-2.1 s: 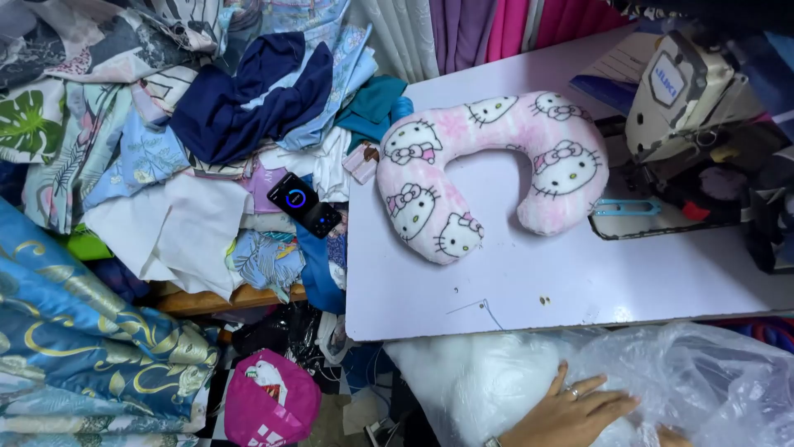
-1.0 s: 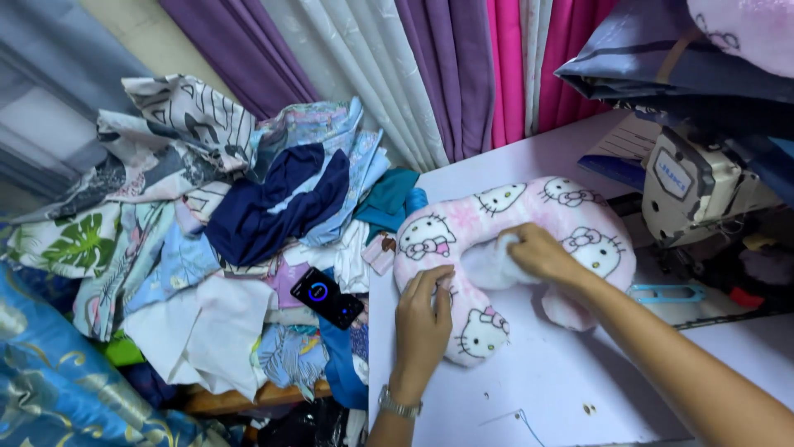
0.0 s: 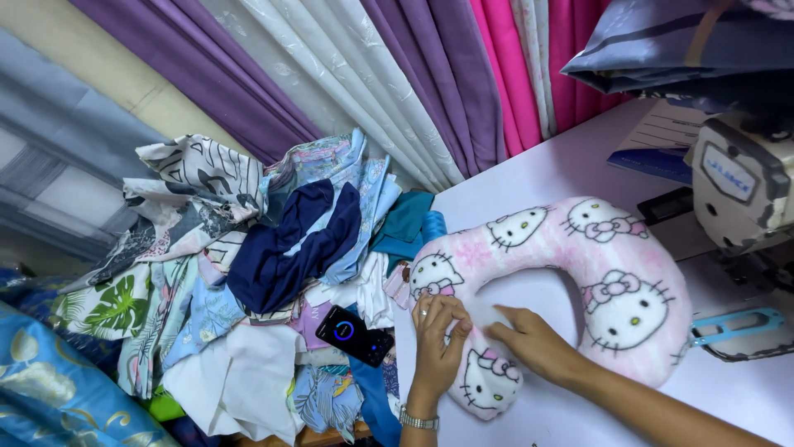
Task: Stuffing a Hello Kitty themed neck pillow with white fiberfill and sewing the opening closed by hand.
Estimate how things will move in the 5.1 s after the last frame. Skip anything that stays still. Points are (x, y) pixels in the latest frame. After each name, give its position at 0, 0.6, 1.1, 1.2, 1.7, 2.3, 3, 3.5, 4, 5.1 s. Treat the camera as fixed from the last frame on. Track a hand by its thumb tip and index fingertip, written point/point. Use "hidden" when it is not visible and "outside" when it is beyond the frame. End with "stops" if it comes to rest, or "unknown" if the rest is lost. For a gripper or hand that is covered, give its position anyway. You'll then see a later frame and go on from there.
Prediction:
pink Hello Kitty neck pillow: (527, 238) (515, 233) (521, 231) (525, 229) (520, 221) (522, 221) (522, 219) stops
left hand: (468, 317)/(470, 326) (447, 308)/(434, 293) (442, 303)/(427, 272) (455, 308)/(433, 271) (459, 307)/(447, 271) (469, 314)/(456, 275) (478, 307)/(444, 268) (484, 313)/(467, 276) (473, 284)/(465, 248) (511, 324)/(501, 299)
right hand: (487, 328)/(478, 333) (494, 322)/(488, 303) (470, 342)/(465, 357) (470, 345)/(451, 353) (495, 301)/(489, 301) (493, 341)/(447, 312) (484, 284)/(493, 256) (481, 283)/(481, 257) (492, 280)/(485, 310) (510, 310)/(500, 306)

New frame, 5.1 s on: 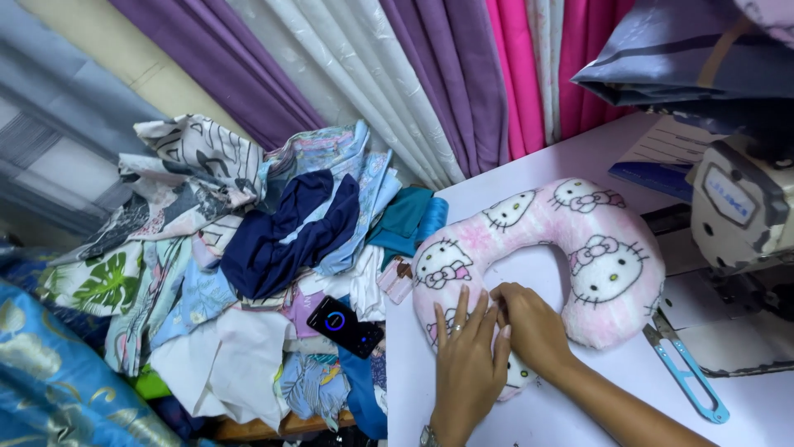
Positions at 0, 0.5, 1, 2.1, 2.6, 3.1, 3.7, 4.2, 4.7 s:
pink Hello Kitty neck pillow: (521, 219) (519, 223) (522, 230) (412, 217) (453, 225) (458, 210) (481, 208) (482, 192) (469, 209)
left hand: (505, 328)/(497, 302) (508, 334)/(473, 288) (435, 286)/(432, 264) (446, 247)/(363, 225) (486, 285)/(484, 277) (503, 284)/(501, 275) (463, 213)/(452, 173) (533, 302)/(514, 257) (517, 307)/(499, 282)
right hand: (504, 314)/(495, 308) (502, 299)/(491, 296) (511, 267)/(526, 312) (501, 306)/(520, 306) (515, 296)/(537, 289) (569, 316)/(589, 311) (518, 293)/(540, 289) (516, 309)/(521, 281) (520, 339)/(518, 295)

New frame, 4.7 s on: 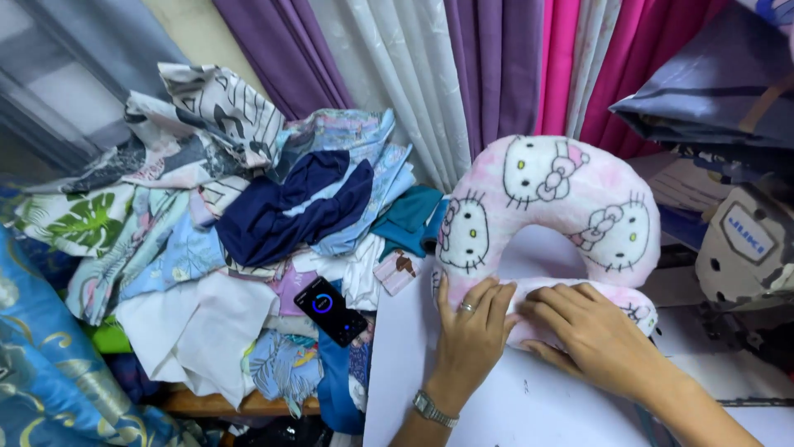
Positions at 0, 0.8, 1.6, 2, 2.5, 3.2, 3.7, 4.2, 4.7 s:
pink Hello Kitty neck pillow: (494, 211) (480, 220) (478, 220) (482, 223) (482, 220) (488, 227) (495, 233) (493, 237) (491, 238)
needle with blue thread: hidden outside outside (530, 408) (550, 406) (509, 308) (538, 321) stops
left hand: (524, 313)/(512, 285) (514, 318)/(499, 302) (514, 316)/(497, 299) (512, 314)/(498, 302) (513, 317)/(497, 291) (518, 322)/(502, 284) stops
right hand: (523, 343)/(526, 301) outside/(520, 443) (543, 408)/(541, 397) (548, 434)/(557, 415) (562, 409)/(568, 419) (524, 306)/(521, 304) (571, 326)/(548, 315) (581, 334)/(566, 322) (571, 329)/(554, 314)

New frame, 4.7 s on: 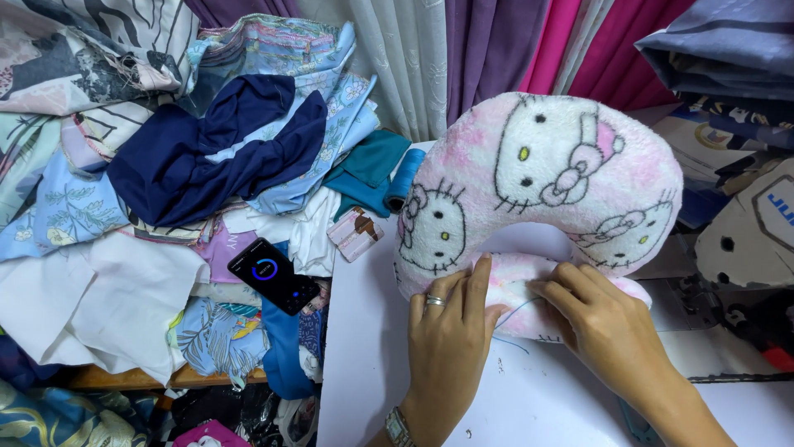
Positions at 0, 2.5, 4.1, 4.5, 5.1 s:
pink Hello Kitty neck pillow: (474, 199) hidden hidden hidden (498, 241)

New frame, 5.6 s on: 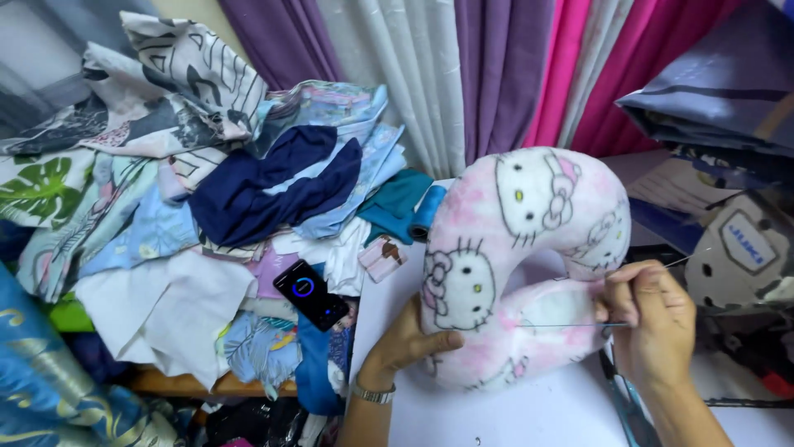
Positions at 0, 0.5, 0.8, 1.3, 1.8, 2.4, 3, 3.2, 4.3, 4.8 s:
pink Hello Kitty neck pillow: (478, 255) (445, 313) (493, 343) (593, 406) (618, 407) (631, 376) (625, 387) (632, 366) (651, 355) (644, 341)
needle with blue thread: (608, 320) (651, 256) (673, 262) (682, 241) (686, 259) (647, 344) (589, 324) (555, 365) (619, 425) (588, 362)
left hand: (466, 338)/(464, 281) (481, 412)/(490, 361) unknown
right hand: (648, 267)/(613, 281) (641, 259)/(612, 276) (657, 263)/(616, 279) (665, 242)/(621, 258) (698, 246)/(654, 242) (663, 365)/(645, 334) (597, 317)/(593, 323) (567, 345)/(559, 350) (620, 428)/(617, 445) (606, 371)/(599, 367)

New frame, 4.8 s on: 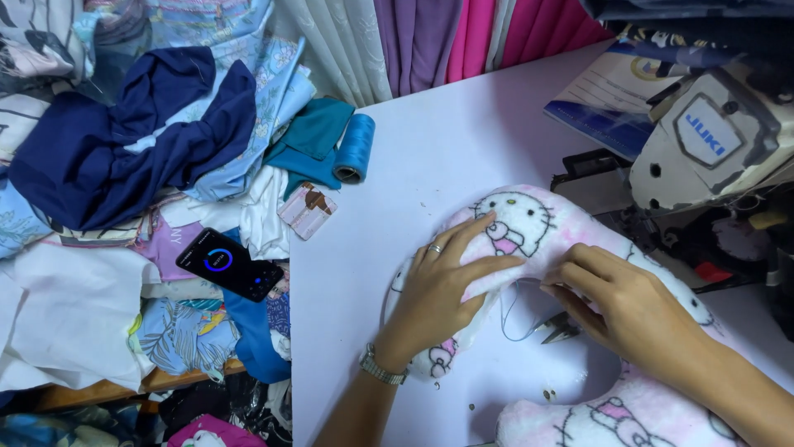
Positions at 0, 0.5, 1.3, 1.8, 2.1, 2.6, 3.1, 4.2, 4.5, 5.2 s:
pink Hello Kitty neck pillow: (589, 255) (592, 250) (598, 250) (599, 246) (597, 240) (599, 242) (598, 241) (593, 244) (601, 248) (602, 243)
needle with blue thread: (536, 286) (525, 281) (525, 276) (517, 273) (517, 271) (510, 279) (511, 276) (605, 265) (580, 298) (526, 270)
left hand: (483, 290)/(521, 262) (502, 276)/(521, 259) (489, 279)/(517, 259) (492, 272)/(504, 251) (499, 272)/(505, 253) (502, 278)/(506, 274) (500, 281)/(499, 282) (493, 287)/(513, 281) (509, 282)/(503, 287) (502, 282)/(502, 285)
right hand: (553, 291)/(547, 289) (561, 291)/(548, 286) (564, 274)/(550, 274) (550, 264)/(536, 266) (555, 266)/(530, 266) (553, 265)/(531, 269) (529, 273)/(528, 266) (615, 265)/(606, 272) (602, 335)/(608, 348) (572, 270)/(549, 267)

